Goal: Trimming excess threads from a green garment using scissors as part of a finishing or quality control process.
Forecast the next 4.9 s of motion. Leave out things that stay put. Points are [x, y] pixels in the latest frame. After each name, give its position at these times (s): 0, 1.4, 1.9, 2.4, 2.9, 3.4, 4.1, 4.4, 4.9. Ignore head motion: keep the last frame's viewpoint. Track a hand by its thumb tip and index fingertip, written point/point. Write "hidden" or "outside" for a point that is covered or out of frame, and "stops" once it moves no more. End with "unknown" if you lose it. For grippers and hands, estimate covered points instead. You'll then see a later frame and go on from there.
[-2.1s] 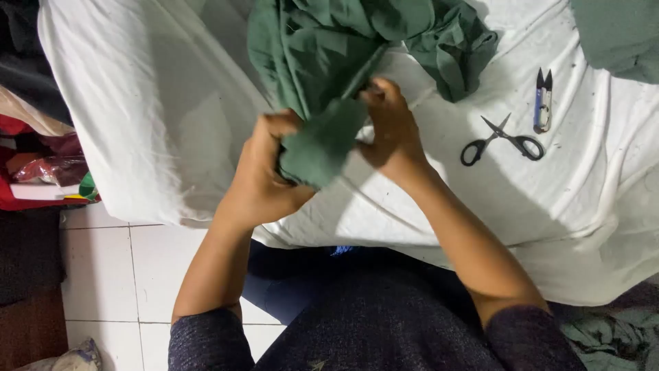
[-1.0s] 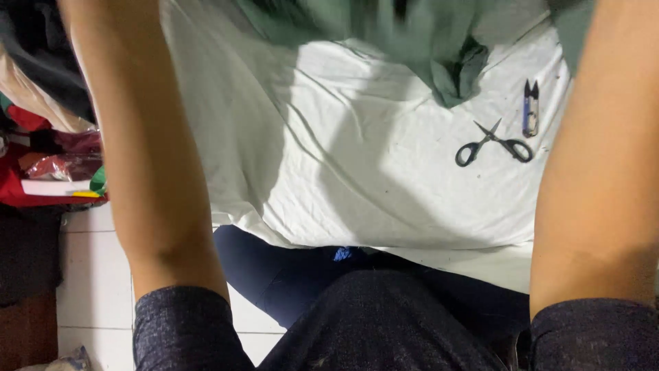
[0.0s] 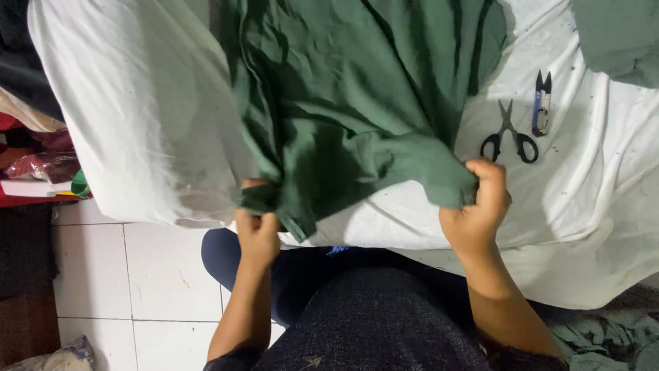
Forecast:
green garment: [360, 103] [359, 126] [360, 124] [365, 128] [378, 129] [379, 132] [372, 130] stops
black-handled scissors: [508, 131] [501, 137] [405, 169] [426, 185] [381, 169] [386, 170] [372, 202] [369, 205] [366, 207]
left hand: [270, 209]/[272, 190] [298, 212]/[296, 194] [283, 199]/[250, 186] [285, 189]/[270, 177] [329, 206]/[297, 167] [329, 197]/[323, 171] [351, 192]/[338, 170] [348, 193]/[336, 175] [350, 196]/[338, 179]
right hand: [455, 172]/[466, 166] [501, 163]/[518, 159] [415, 179]/[426, 157] [413, 183]/[449, 172] [367, 181]/[397, 160] [372, 183]/[397, 161] [369, 209]/[400, 206] [378, 214]/[392, 210] [379, 219]/[395, 212]

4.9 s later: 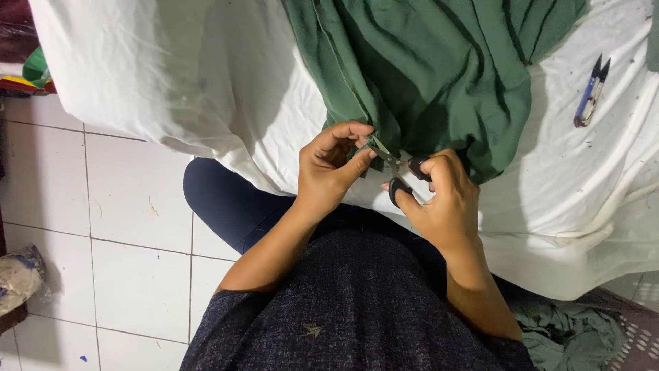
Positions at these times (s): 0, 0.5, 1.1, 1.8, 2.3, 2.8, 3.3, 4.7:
green garment: [424, 72] [426, 72] [425, 72] [424, 70] [424, 69] [424, 71] [426, 57] [405, 70]
black-handled scissors: [398, 167] [399, 166] [397, 167] [396, 166] [394, 166] [394, 164] [416, 152] [498, 135]
left hand: [377, 151]/[370, 129] [377, 151]/[370, 128] [367, 144]/[362, 126] [363, 143]/[361, 124] [360, 143]/[360, 125] [364, 146]/[361, 124] [362, 145]/[355, 136] [297, 108]/[303, 102]
right hand: [399, 182]/[421, 178] [400, 181]/[425, 175] [397, 180]/[421, 177] [396, 179]/[421, 175] [395, 183]/[420, 173] [394, 174]/[417, 169] [397, 161]/[431, 153] [488, 151]/[524, 139]

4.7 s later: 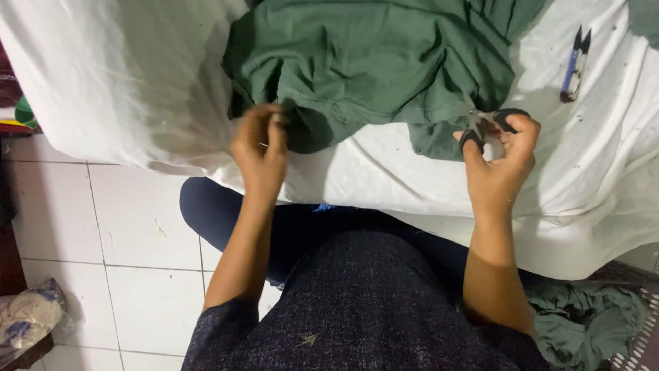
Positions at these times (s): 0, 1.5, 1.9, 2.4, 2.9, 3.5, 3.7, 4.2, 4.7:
green garment: [376, 67] [367, 82] [367, 77] [388, 25] [382, 7] [375, 21] [369, 23] [370, 21] [363, 21]
black-handled scissors: [480, 120] [464, 130] [432, 135] [410, 67] [386, 78] [400, 75] [403, 82] [384, 99] [401, 112]
left hand: [275, 118]/[280, 111] [371, 133]/[361, 145] [390, 113]/[388, 108] [357, 69]/[341, 15] [350, 64]/[342, 43] [336, 53]/[333, 47] [327, 52]/[337, 56] [351, 76]/[341, 35] [345, 76]/[344, 39]
right hand: [473, 137]/[506, 121] [452, 141]/[491, 138] [414, 147]/[453, 138] [395, 89]/[432, 72] [372, 88]/[400, 66] [377, 88]/[401, 68] [375, 94]/[387, 68] [360, 116]/[384, 103] [403, 138]/[425, 121]

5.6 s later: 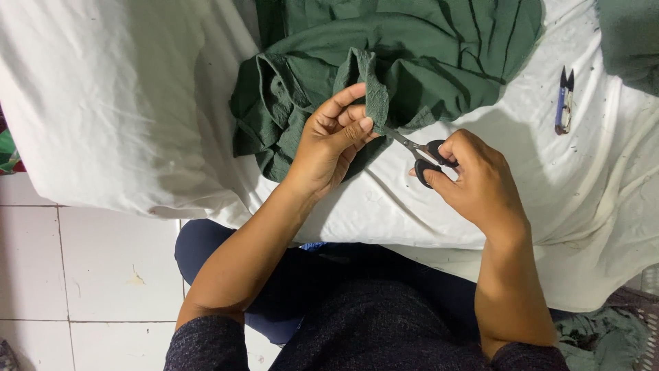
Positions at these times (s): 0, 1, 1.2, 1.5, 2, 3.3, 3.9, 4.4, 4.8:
black-handled scissors: [415, 149] [398, 161] [394, 161] [393, 162] [393, 163] [394, 164] stops
left hand: [365, 123]/[363, 88] [367, 133]/[367, 112] [367, 134]/[368, 114] [367, 128]/[367, 119] [368, 130]/[369, 124] [366, 136]/[369, 124] [369, 137]/[375, 131] [373, 142]/[378, 137] [369, 139]/[376, 130]
right hand: [421, 170]/[444, 158] [397, 183]/[423, 176] [394, 183]/[419, 178] [393, 181]/[419, 179] [389, 184]/[416, 180] [390, 179]/[414, 181] [390, 185]/[419, 183] [395, 186]/[421, 184] [399, 185]/[422, 187]

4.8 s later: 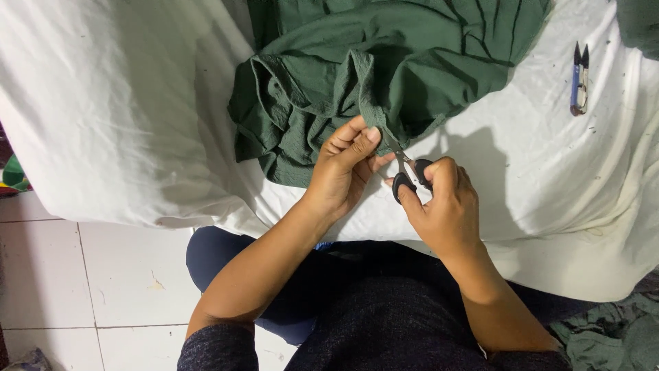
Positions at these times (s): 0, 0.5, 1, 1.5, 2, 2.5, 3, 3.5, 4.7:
black-handled scissors: [403, 161] [403, 162] [403, 162] [404, 163] [403, 162] [404, 163] [405, 164] [422, 164] [407, 165]
left hand: [370, 136]/[377, 126] [379, 137]/[385, 125] [379, 137]/[385, 124] [382, 139]/[388, 125] [382, 140]/[386, 126] [375, 135]/[383, 129] [381, 143]/[386, 136] [384, 145]/[382, 123] [381, 140]/[385, 134]

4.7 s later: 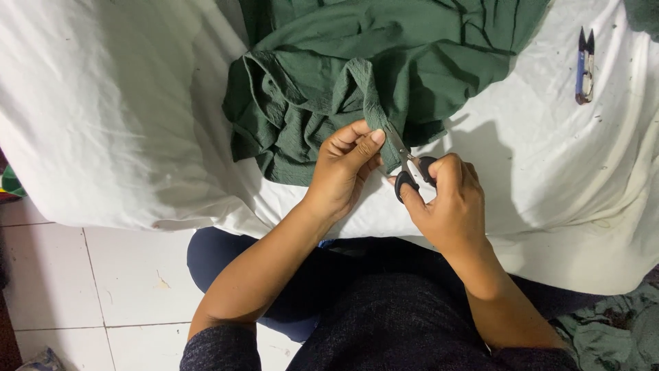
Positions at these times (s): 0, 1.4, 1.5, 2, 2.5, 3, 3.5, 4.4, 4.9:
black-handled scissors: [407, 161] [410, 163] [411, 163] [410, 161] [455, 143] [460, 126] [471, 135] [445, 164] [448, 165]
left hand: [379, 135]/[383, 130] [383, 130]/[389, 129] [383, 132]/[388, 132] [384, 134]/[389, 135] [369, 126]/[373, 126] [381, 136]/[375, 110] [391, 150]/[380, 109] stops
right hand: [406, 178]/[433, 178] [408, 179]/[436, 179] [406, 181]/[435, 178] [409, 178]/[433, 179] [430, 155]/[448, 159] [421, 138]/[441, 149] [441, 152]/[472, 148] [468, 188]/[493, 173] [471, 188]/[490, 170]

